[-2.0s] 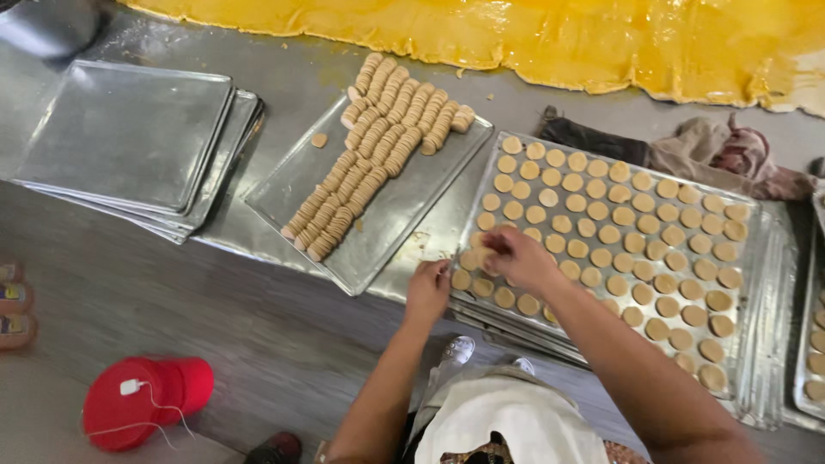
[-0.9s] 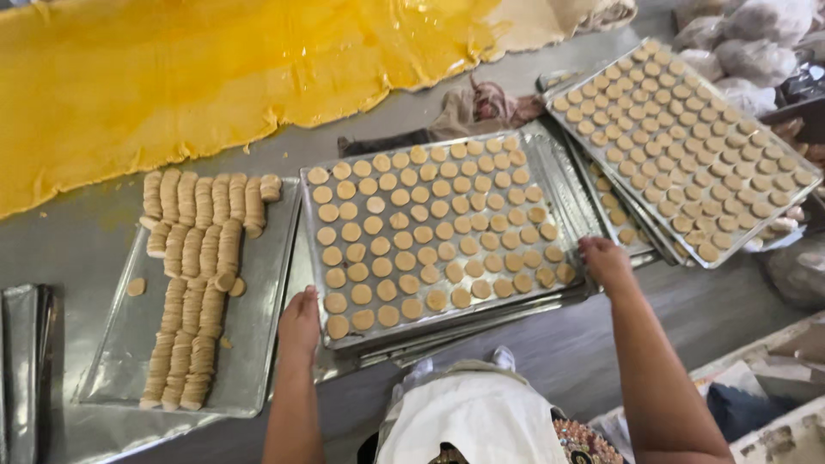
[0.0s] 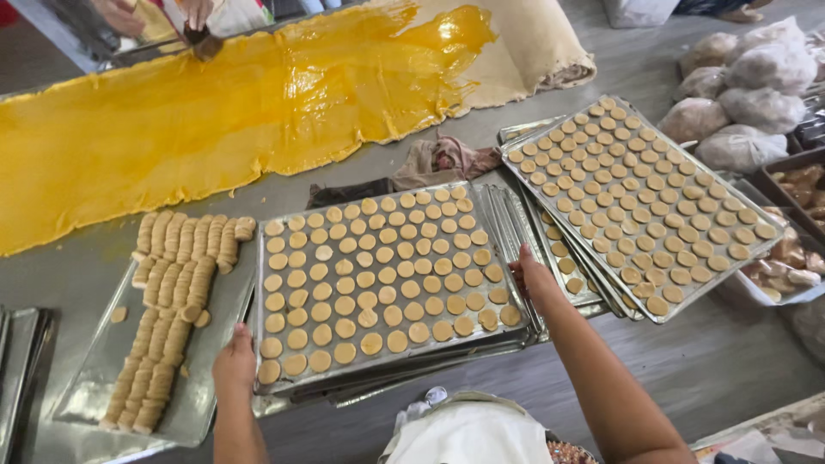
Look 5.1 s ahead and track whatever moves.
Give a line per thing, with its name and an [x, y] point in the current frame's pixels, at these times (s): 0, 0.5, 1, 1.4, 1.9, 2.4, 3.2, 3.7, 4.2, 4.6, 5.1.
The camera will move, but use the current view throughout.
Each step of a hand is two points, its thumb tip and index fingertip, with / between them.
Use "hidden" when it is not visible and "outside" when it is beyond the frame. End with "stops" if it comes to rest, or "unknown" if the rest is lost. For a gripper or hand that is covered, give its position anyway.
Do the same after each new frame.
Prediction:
metal baking tray filled with dough rounds: [384, 281] [419, 258] [614, 206] [649, 193] [524, 149] stops
small stack of dough rounds: [245, 228] [245, 228] [245, 228] [245, 228] [245, 228] [245, 228] [260, 190] [251, 218] [341, 234] [363, 237] [373, 240]
left hand: [240, 326]/[248, 337] [258, 286]/[272, 296] [476, 151]/[470, 166] [532, 133]/[515, 146] [487, 164]/[477, 162] [236, 304]/[239, 296] [219, 387]/[218, 382] [216, 365]/[215, 360] [324, 251]/[318, 232] [347, 254]/[337, 242] [341, 249]/[334, 241]
right hand: [525, 250]/[506, 271] [583, 276]/[554, 284] [757, 323]/[707, 328] [749, 323]/[698, 329] [680, 297]/[675, 311] [513, 273]/[511, 267] [255, 226]/[250, 199] [257, 205]/[252, 212] [349, 236]/[336, 228] [358, 245]/[348, 233] [367, 247]/[362, 239]

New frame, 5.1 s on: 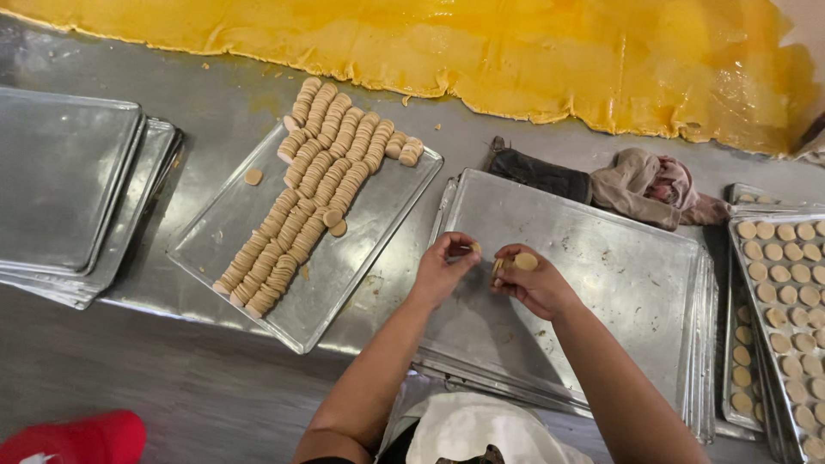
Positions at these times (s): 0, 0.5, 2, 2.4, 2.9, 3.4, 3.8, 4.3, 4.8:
small stack of dough rounds: [513, 266] [481, 117] [480, 240] [501, 195] [520, 196] [537, 205] [550, 212] [583, 215] [573, 217]
left hand: [476, 258]/[471, 243] [424, 245]/[422, 236] [468, 243]/[468, 233] [494, 183]/[494, 179] [507, 194]/[513, 184] [516, 209]/[516, 199] [528, 212]/[526, 207] [568, 215]/[572, 205] [562, 210]/[564, 209]
right hand: [504, 271]/[500, 257] [471, 125]/[479, 114] [494, 245]/[492, 241] [514, 200]/[518, 192] [534, 196]/[530, 192] [538, 208]/[542, 194] [554, 207]/[560, 197] [584, 211]/[581, 203] [575, 220]/[582, 217]

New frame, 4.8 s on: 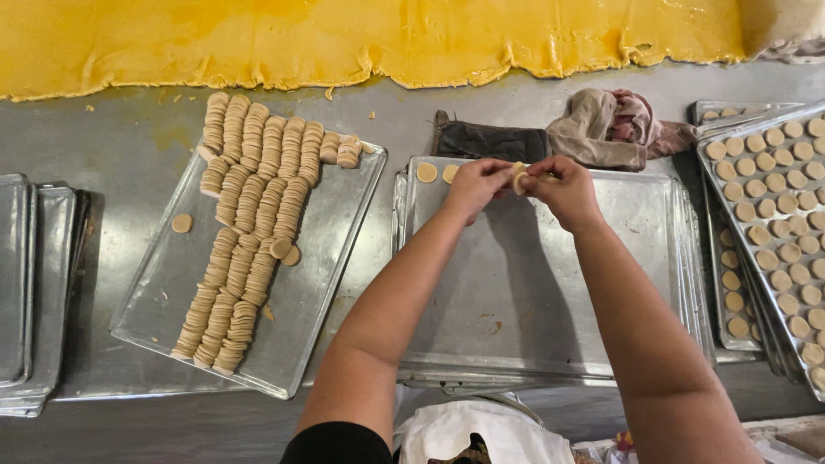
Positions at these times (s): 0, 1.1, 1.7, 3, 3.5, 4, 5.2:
small stack of dough rounds: [521, 179] [531, 183] [529, 192] [542, 243] [528, 255] [600, 256] [584, 183]
left hand: [510, 171]/[513, 168] [523, 182]/[525, 175] [528, 191]/[520, 187] [524, 240]/[533, 217] [519, 255]/[524, 237] [506, 189]/[502, 187] [565, 186]/[569, 177]
right hand: [525, 180]/[532, 174] [535, 186]/[533, 183] [532, 200]/[535, 197] [554, 234]/[544, 227] [545, 243]/[524, 236] [600, 253]/[593, 240] [588, 184]/[588, 170]

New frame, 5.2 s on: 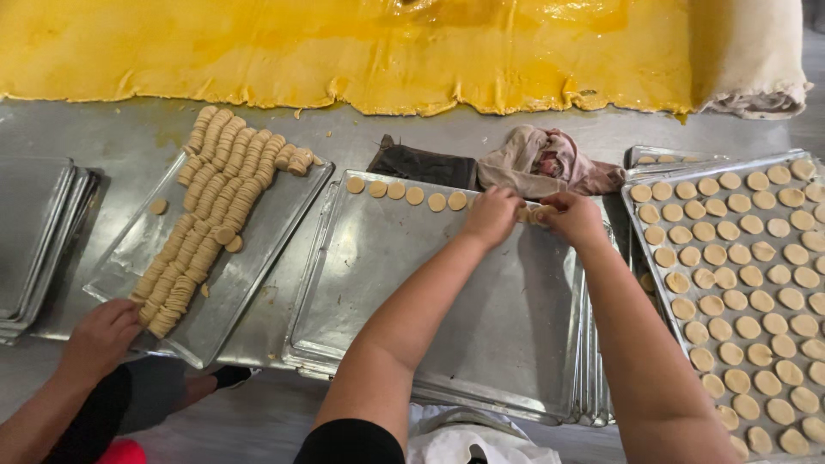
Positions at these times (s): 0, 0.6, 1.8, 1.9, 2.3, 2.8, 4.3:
small stack of dough rounds: [536, 214] [552, 216] [557, 226] [558, 230] [555, 238] [542, 208] [385, 209]
left hand: [515, 216]/[521, 207] [526, 214]/[524, 211] [520, 194]/[521, 189] [505, 195]/[508, 189] [478, 244]/[483, 238] [443, 275]/[446, 267] [343, 249]/[344, 242]
right hand: [539, 215]/[543, 203] [555, 216]/[566, 208] [566, 213]/[567, 208] [566, 219]/[568, 216] [552, 240]/[556, 234] [547, 204]/[549, 200] [385, 208]/[392, 201]

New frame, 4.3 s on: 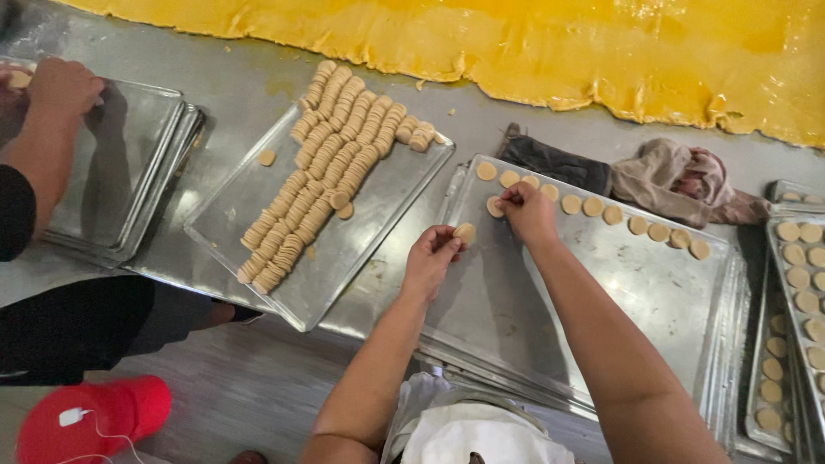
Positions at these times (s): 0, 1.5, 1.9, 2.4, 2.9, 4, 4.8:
small stack of dough rounds: [498, 205] [533, 217] [536, 207] hidden hidden hidden hidden
small stack of dough rounds: [416, 134] [416, 134] [416, 134] [416, 134] [404, 132] [597, 222] [614, 222]
left hand: [457, 242]/[457, 234] [505, 204]/[498, 201] [516, 188]/[515, 189] [405, 271]/[404, 268] [372, 299]/[376, 292] [551, 221]/[557, 216] [572, 220]/[580, 215]
right hand: [499, 204]/[506, 199] [536, 220]/[538, 213] [540, 207]/[551, 203] [425, 160]/[435, 129] [411, 149]/[411, 125] [582, 228]/[590, 215] [610, 229]/[606, 218]

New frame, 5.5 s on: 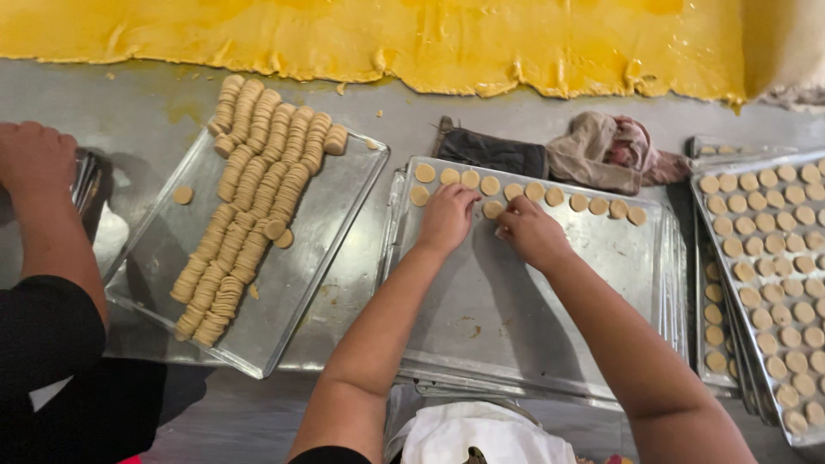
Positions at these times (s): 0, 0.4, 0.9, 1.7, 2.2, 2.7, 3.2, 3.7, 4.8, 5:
small stack of dough rounds: [504, 228] [489, 207] [517, 211] [516, 219] [543, 220] [559, 231] [567, 236] [564, 234] [580, 233] [578, 232]
left hand: [473, 201]/[479, 196] [462, 205]/[466, 199] [505, 220]/[502, 215] [511, 224]/[514, 213] [514, 230]/[510, 219] [540, 226]/[542, 217] [557, 229]/[563, 226] [548, 219]/[555, 214] [565, 243]/[562, 221] [566, 239]/[563, 222]
right hand: [502, 235]/[501, 225] [495, 215]/[497, 211] [523, 212]/[523, 205] [520, 226]/[527, 217] [538, 222]/[549, 216] [568, 232]/[564, 219] [577, 241]/[582, 230] [575, 235]/[580, 224] [589, 234]/[599, 227] [589, 231]/[596, 223]

